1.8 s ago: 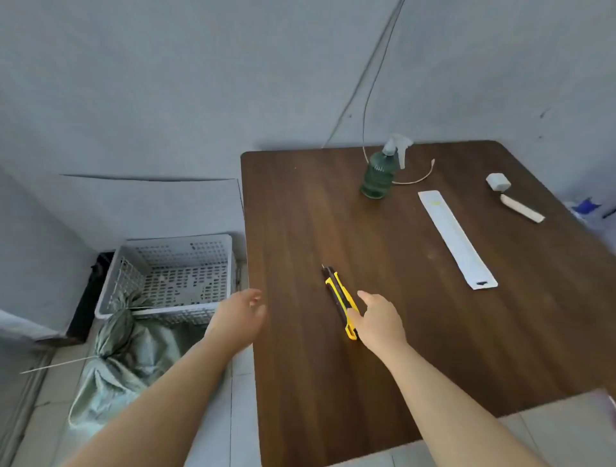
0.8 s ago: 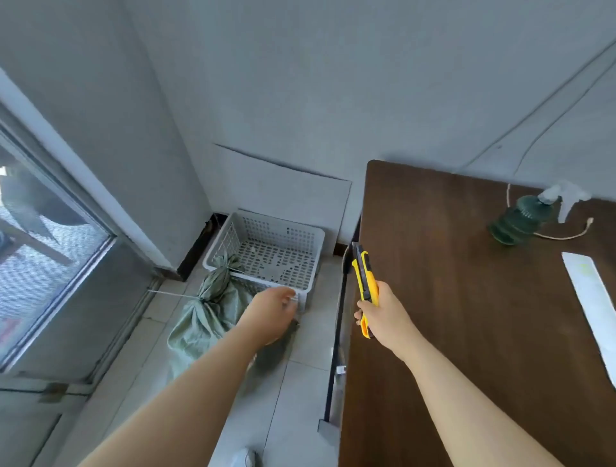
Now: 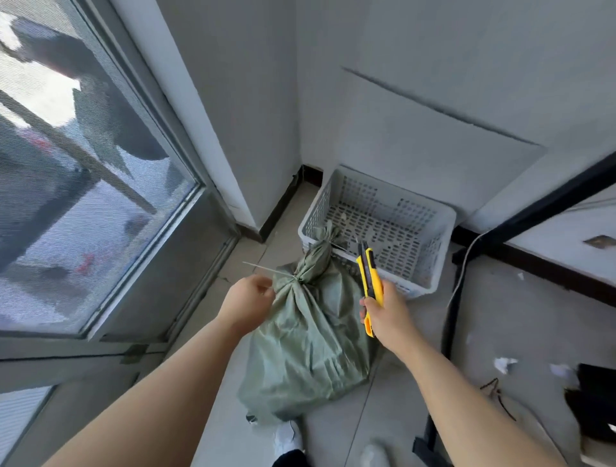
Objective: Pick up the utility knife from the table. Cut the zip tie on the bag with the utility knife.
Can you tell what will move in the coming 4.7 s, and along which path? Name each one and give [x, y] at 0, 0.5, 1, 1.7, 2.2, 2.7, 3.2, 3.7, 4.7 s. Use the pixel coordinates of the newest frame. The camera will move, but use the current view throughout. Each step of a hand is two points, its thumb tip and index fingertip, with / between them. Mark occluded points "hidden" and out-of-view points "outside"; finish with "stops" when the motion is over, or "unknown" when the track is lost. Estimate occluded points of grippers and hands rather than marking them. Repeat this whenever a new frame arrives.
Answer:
yellow and black utility knife: [370, 286] [343, 274] [350, 284] [354, 292] [361, 303] [360, 305] [356, 306] [360, 313] [356, 311]
green woven bag: [310, 337] [310, 337] [319, 329] [320, 332] [330, 338] [330, 344] stops
white zip tie: [269, 270] [269, 270] [267, 275] [287, 268] [319, 291] [326, 263] [338, 264] [331, 258] [316, 257]
left hand: [270, 289]/[271, 283] [293, 283]/[273, 270] [308, 283]/[301, 282] [310, 293]/[310, 301] [322, 298]/[313, 283] [329, 301]/[320, 290] [328, 302]/[327, 282] [329, 300]/[321, 285] [327, 297]/[320, 293]
right hand: [366, 296]/[364, 286] [341, 282]/[336, 275] [348, 287]/[347, 293] [352, 303]/[351, 294] [359, 308]/[357, 302] [360, 309]/[357, 306] [356, 310]/[351, 306] [361, 318]/[358, 306] [355, 318]/[363, 307]

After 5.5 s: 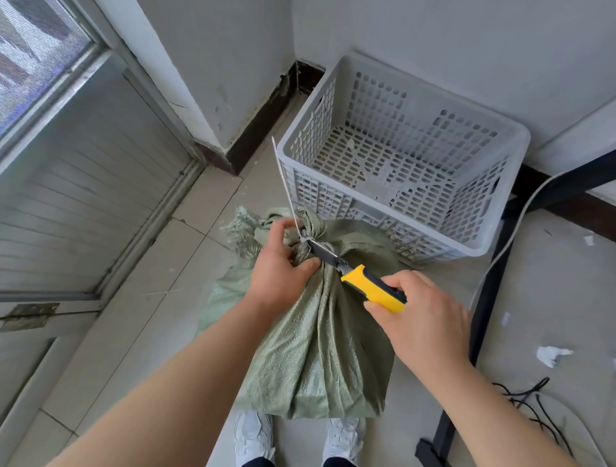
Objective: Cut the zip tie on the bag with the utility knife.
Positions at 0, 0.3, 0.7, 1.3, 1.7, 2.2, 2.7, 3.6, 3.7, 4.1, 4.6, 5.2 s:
yellow and black utility knife: [371, 286] [370, 289] [368, 289] [366, 273] [360, 274] [358, 266] [380, 266] [379, 277] [375, 274] [385, 279] [382, 280] [388, 278]
green woven bag: [313, 337] [309, 338] [314, 335] [319, 329] [310, 325] [312, 325] [314, 321] [321, 329] [321, 330] [317, 328] [318, 329] [313, 331]
white zip tie: [289, 195] [290, 190] [306, 175] [302, 170] [332, 168] [307, 162] [350, 193] [308, 191] [314, 182] [322, 187] [316, 192] [341, 199]
left hand: [317, 259]/[307, 230] [316, 262]/[314, 241] [315, 255]/[311, 238] [303, 250]/[313, 238] [296, 243]/[309, 226] [299, 245]/[306, 229] [293, 249]/[312, 235] [303, 255]/[319, 247] [299, 260]/[314, 254] [306, 252]/[319, 243] [301, 252]/[312, 236] [292, 257]/[311, 244]
right hand: [367, 297]/[382, 279] [365, 302]/[381, 285] [359, 303]/[372, 292] [365, 291]/[382, 270] [352, 279]/[368, 273] [349, 271]/[379, 286] [373, 269]/[391, 267] [371, 284]/[394, 288] [366, 279]/[397, 288] [376, 287]/[406, 299] [373, 287]/[403, 299] [378, 284]/[410, 293]

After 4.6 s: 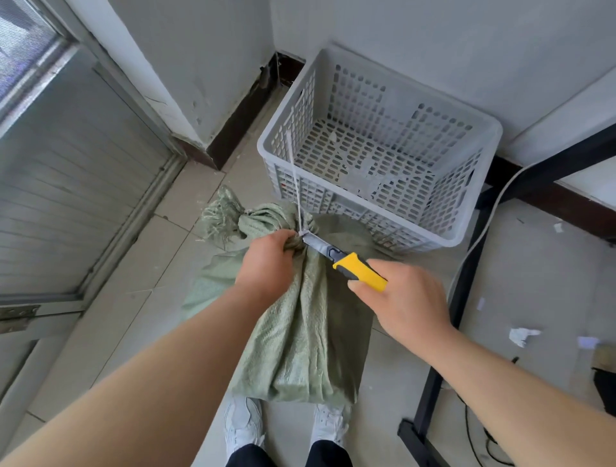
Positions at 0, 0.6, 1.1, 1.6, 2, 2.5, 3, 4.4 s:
yellow and black utility knife: [360, 272] [365, 269] [409, 273] [337, 287] [354, 243] [311, 194] [310, 177] [407, 188]
green woven bag: [300, 320] [295, 321] [275, 313] [280, 323] [279, 308] [257, 305] [254, 296] [292, 310]
white zip tie: [295, 186] [321, 193] [238, 206] [225, 202] [157, 229] hidden hidden hidden
white zip tie: hidden hidden hidden hidden hidden [312, 107] [295, 97] [318, 137]
left hand: [283, 246]/[293, 230] [273, 251]/[293, 238] [231, 273]/[239, 261] [264, 254]/[266, 251] [255, 228]/[239, 227] [217, 163]/[191, 160] [241, 156]/[232, 89] [310, 157]/[304, 122]
right hand: [351, 279]/[380, 289] [356, 275]/[386, 283] [403, 280]/[428, 301] [329, 295]/[354, 304] [341, 224]/[337, 242] [310, 144]/[299, 158] [298, 141]/[285, 159] [389, 207]/[419, 195]

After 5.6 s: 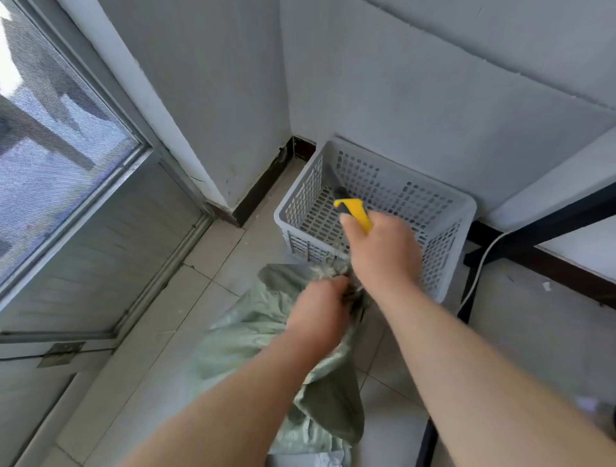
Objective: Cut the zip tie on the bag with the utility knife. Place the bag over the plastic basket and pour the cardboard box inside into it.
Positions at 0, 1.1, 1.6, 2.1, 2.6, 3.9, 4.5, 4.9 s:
yellow and black utility knife: [354, 212] [348, 286] [345, 298] [360, 333] [363, 367] [419, 280] [360, 304] [349, 341]
green woven bag: [284, 337] [277, 329] [277, 338] [287, 339] [285, 346] [321, 311] [289, 296] [285, 313]
left hand: [338, 295]/[346, 294] [238, 234]/[193, 208] [258, 323]/[236, 301] [272, 339]/[246, 296] [259, 356]/[248, 321] [304, 221]/[299, 229] [277, 232]/[285, 232] [274, 274]/[259, 253]
right hand: [343, 212]/[356, 240] [322, 288]/[334, 281] [328, 287]/[329, 295] [354, 317]/[350, 325] [325, 372]/[351, 353] [398, 264]/[404, 269] [341, 297]/[348, 302] [332, 335]/[334, 335]

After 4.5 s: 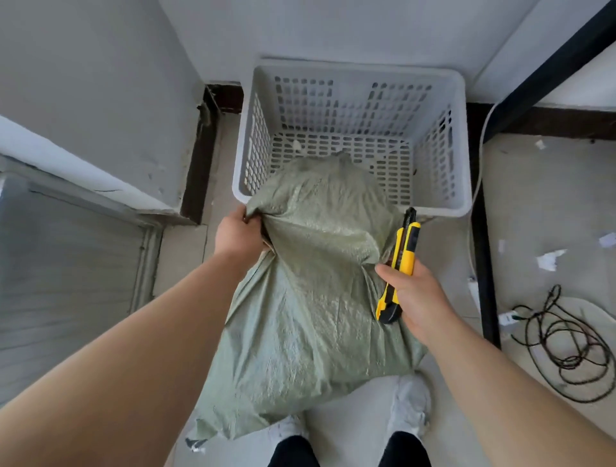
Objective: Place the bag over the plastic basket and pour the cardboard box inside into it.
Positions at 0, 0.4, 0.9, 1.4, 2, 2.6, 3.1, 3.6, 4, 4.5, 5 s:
yellow and black utility knife: [399, 265] [403, 312] [412, 325] [573, 251] outside outside outside outside outside [526, 73] [548, 45]
green woven bag: [308, 294] [311, 314] [317, 316] [357, 350] [539, 229] [425, 63] [421, 119] [416, 93] [383, 126] [372, 136] [376, 145]
left hand: [254, 219]/[264, 215] [276, 273]/[244, 255] [273, 345]/[266, 331] [253, 261]/[251, 261] [247, 38]/outside outside [395, 81]/outside [444, 2]/[419, 13] [358, 2]/[356, 9] [321, 14]/[319, 27] [349, 71]/[298, 36]
right hand: [373, 266]/[383, 268] [378, 313]/[382, 312] [381, 329]/[383, 315] [502, 244]/[534, 236] outside outside outside outside [494, 23]/[508, 5] [487, 93]/[485, 76] [503, 63]/[503, 50]

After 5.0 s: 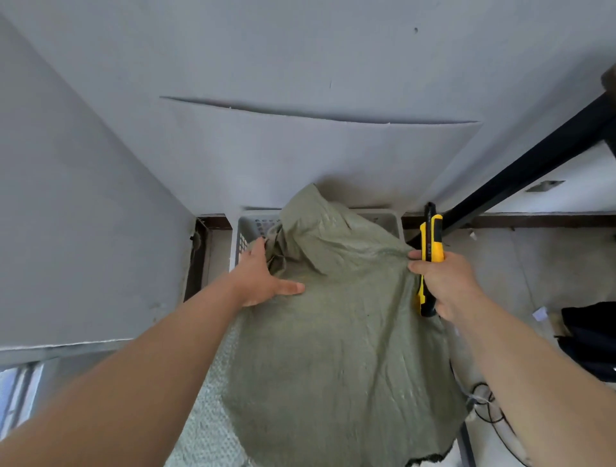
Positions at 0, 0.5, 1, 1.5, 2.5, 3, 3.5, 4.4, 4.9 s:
yellow and black utility knife: [430, 257] [427, 263] [438, 277] [460, 321] [445, 284] [436, 298] [427, 280] [428, 295] [446, 242]
green woven bag: [332, 337] [334, 350] [345, 356] [330, 371] [342, 362] [335, 340] [340, 325] [331, 305] [327, 280]
left hand: [307, 287]/[267, 239] [251, 310]/[247, 312] [242, 270]/[247, 273] [221, 279]/[226, 278] [291, 429]/[293, 363] [274, 283]/[262, 289] [303, 292]/[271, 296] [261, 288]/[252, 290] [233, 243]/[230, 249]
right hand: [406, 265]/[405, 255] [407, 271]/[404, 260] [415, 283]/[410, 271] [436, 331]/[431, 327] [417, 294]/[428, 290] [401, 319]/[417, 311] [400, 300]/[418, 300] [403, 316]/[416, 316] [416, 257]/[428, 254]

